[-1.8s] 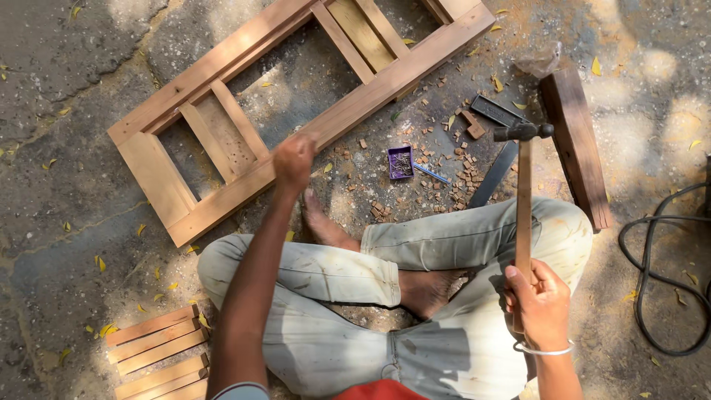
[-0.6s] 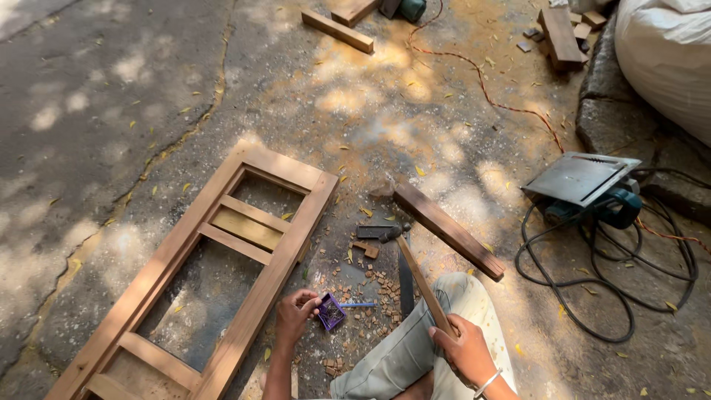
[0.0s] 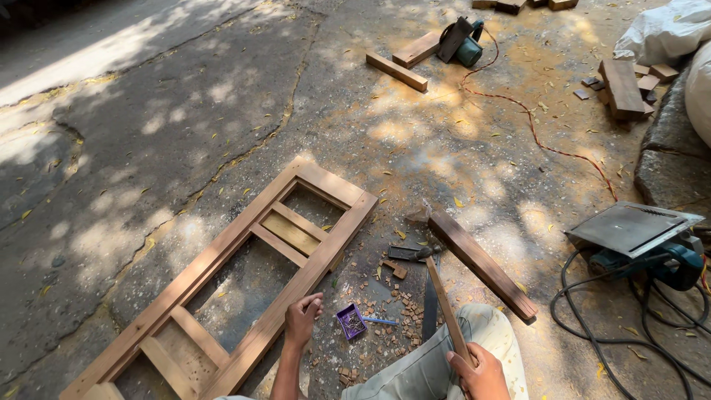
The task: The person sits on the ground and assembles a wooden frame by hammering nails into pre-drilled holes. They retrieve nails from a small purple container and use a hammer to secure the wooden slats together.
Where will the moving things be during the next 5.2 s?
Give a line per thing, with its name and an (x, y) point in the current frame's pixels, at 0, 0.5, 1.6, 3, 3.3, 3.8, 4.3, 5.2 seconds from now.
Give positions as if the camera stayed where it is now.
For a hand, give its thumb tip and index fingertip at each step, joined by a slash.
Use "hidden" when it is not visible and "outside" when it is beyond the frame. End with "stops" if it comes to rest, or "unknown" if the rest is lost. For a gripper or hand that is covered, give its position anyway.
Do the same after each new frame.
ball-peen hammer with wooden handle: (446, 307) (448, 307) (447, 307) (345, 271) (351, 265) (342, 276) (342, 259) (351, 258)
left hand: (320, 294)/(323, 289) (295, 267)/(291, 262) (309, 268)/(311, 264) (315, 266)/(295, 245) (312, 266)/(295, 247) (312, 266)/(294, 246) (293, 278)/(296, 260) (297, 283)/(304, 265)
right hand: (449, 354)/(457, 364) (455, 362)/(459, 370) (459, 363)/(464, 368) (369, 301)/(380, 299) (374, 296)/(386, 297) (368, 300)/(378, 295) (370, 292)/(378, 286) (377, 293)/(383, 285)

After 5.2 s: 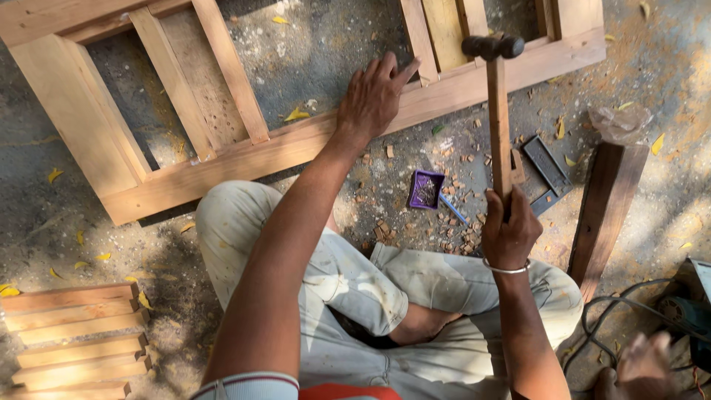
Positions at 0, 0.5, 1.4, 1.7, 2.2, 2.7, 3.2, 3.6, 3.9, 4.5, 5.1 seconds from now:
ball-peen hammer with wooden handle: (499, 120) (491, 175) (490, 170) (486, 168) (481, 168) (478, 168) (475, 169) (474, 169) (474, 168) (477, 131) (486, 123)
left hand: (394, 81)/(420, 60) (417, 67)/(411, 72) (426, 49)/(432, 44) (425, 56)/(428, 54) (435, 66)/(436, 64) (438, 76)/(436, 71) (436, 73)/(436, 71) (436, 76)/(435, 72) (433, 81)/(436, 74) (435, 77)/(432, 43) (409, 83)/(424, 55)
right hand: (493, 193)/(507, 189) (483, 232)/(492, 230) (480, 225)/(482, 232) (478, 225)/(482, 224) (475, 224)/(478, 226) (473, 225)/(477, 225) (471, 225)/(476, 226) (470, 225)/(476, 226) (470, 225)/(479, 224) (474, 199)/(487, 192) (485, 192)/(498, 187)

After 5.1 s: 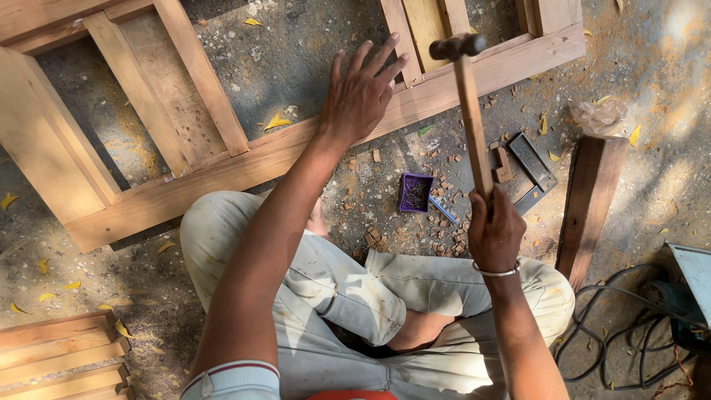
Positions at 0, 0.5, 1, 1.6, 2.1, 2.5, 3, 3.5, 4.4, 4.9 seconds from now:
ball-peen hammer with wooden handle: (472, 122) (455, 126) (487, 116) (462, 123) (488, 123) (471, 125) (475, 118) (484, 131) (456, 125) (455, 132)
right hand: (475, 193)/(487, 187) (470, 190)/(483, 184) (485, 187)/(497, 181) (472, 188)/(484, 187) (482, 187)/(494, 182) (475, 187)/(488, 186) (478, 183)/(489, 179) (474, 181)/(487, 178) (465, 181)/(478, 178) (460, 178)/(474, 172)

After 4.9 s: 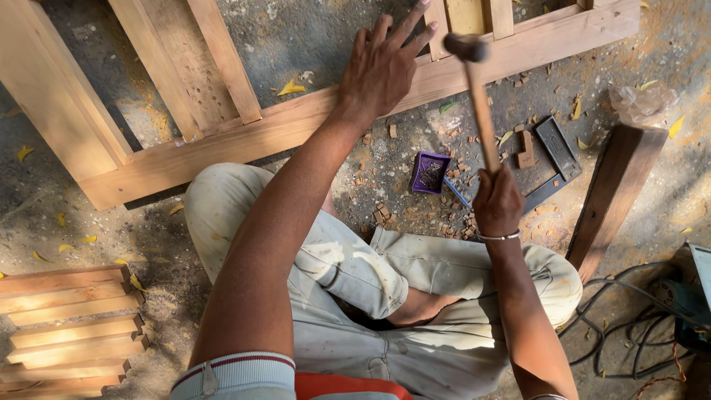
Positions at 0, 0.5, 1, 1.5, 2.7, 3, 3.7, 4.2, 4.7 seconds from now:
ball-peen hammer with wooden handle: (481, 111) (478, 100) (569, 207) (558, 269) (563, 274) (563, 278) (555, 272) (557, 278) (561, 280)
left hand: (409, 48)/(439, 13) (413, 50)/(438, 17) (418, 58)/(422, 40) (436, 163)/(430, 153) (434, 142)/(420, 147) (441, 109)/(436, 100) (470, 20)/(479, 12) (495, 21)/(503, 10) (502, 34)/(505, 19)
right hand: (480, 161)/(496, 156) (479, 159)/(492, 158) (532, 271)/(527, 275) (521, 314)/(514, 322) (524, 311)/(516, 316) (525, 311)/(516, 317) (520, 312)/(512, 320) (523, 317)/(515, 324) (527, 320)/(520, 330)

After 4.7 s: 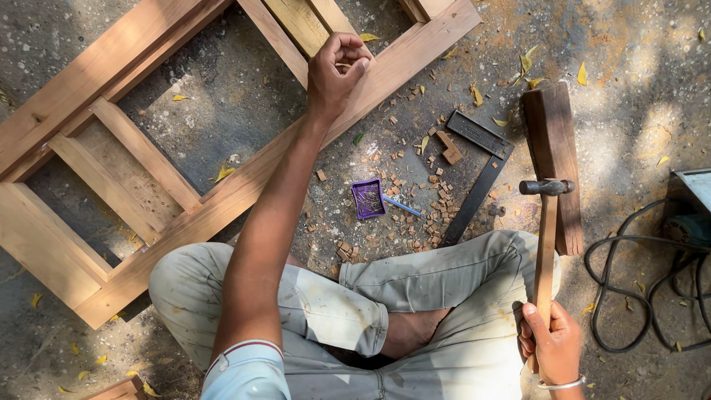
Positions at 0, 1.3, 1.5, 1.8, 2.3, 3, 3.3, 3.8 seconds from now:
ball-peen hammer with wooden handle: (545, 251) (541, 251) (540, 249) (542, 249) (543, 249) (554, 252) (549, 249) (429, 110)
small metal nail: hidden hidden hidden (363, 161) (362, 52) (378, 62) stops
left hand: (371, 63)/(366, 51) (369, 205)/(365, 203) (366, 194)/(357, 194) (359, 156)/(358, 147) (361, 54)/(364, 45) (371, 60)/(378, 57) (378, 60)/(378, 44) (378, 61)/(372, 37)
right hand: (528, 306)/(528, 319) (519, 305)/(521, 317) (520, 306)/(520, 317) (521, 305)/(520, 318) (526, 305)/(523, 317) (535, 309)/(534, 322) (532, 307)/(532, 316) (451, 179)/(464, 154)

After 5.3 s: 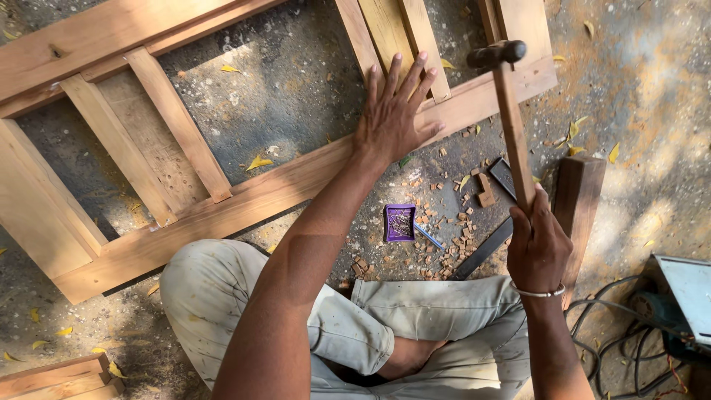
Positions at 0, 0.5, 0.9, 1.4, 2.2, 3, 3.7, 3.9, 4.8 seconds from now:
ball-peen hammer with wooden handle: (514, 131) (527, 135) (522, 131) (490, 141) (488, 143) (484, 142) (474, 146) (498, 142) (467, 149)
right hand: (513, 207)/(535, 185) (515, 207)/(536, 188) (517, 202)/(539, 182) (518, 206)/(535, 185) (513, 204)/(531, 184) (499, 202)/(515, 185) (488, 206)/(505, 188) (493, 206)/(511, 189) (473, 212)/(489, 196)

